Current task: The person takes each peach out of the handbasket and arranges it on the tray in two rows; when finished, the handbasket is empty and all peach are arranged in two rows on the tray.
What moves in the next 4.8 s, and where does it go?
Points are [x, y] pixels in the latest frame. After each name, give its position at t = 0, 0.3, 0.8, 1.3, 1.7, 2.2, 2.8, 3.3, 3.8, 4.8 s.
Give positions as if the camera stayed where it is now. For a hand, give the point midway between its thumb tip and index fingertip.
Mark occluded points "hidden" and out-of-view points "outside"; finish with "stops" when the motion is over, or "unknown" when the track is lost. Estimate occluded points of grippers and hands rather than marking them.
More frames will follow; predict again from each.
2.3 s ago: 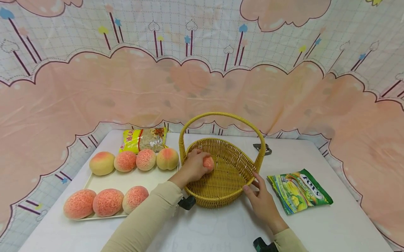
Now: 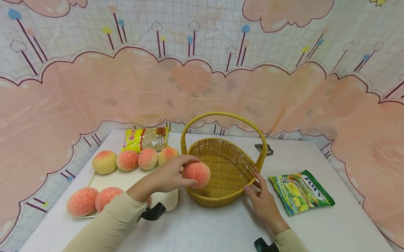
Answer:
pink peach: [196, 174] [185, 177] [167, 179] [162, 182] [164, 194] stops
left hand: [195, 171] [183, 174] [166, 177] [157, 180] [160, 181] [161, 183] [165, 182] [165, 183] [163, 183] [164, 188]

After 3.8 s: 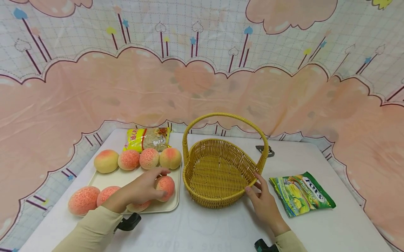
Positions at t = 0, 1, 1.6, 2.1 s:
pink peach: [163, 189] [164, 191] [166, 196] [166, 197]
left hand: [164, 183] [166, 188] [166, 193] [166, 195]

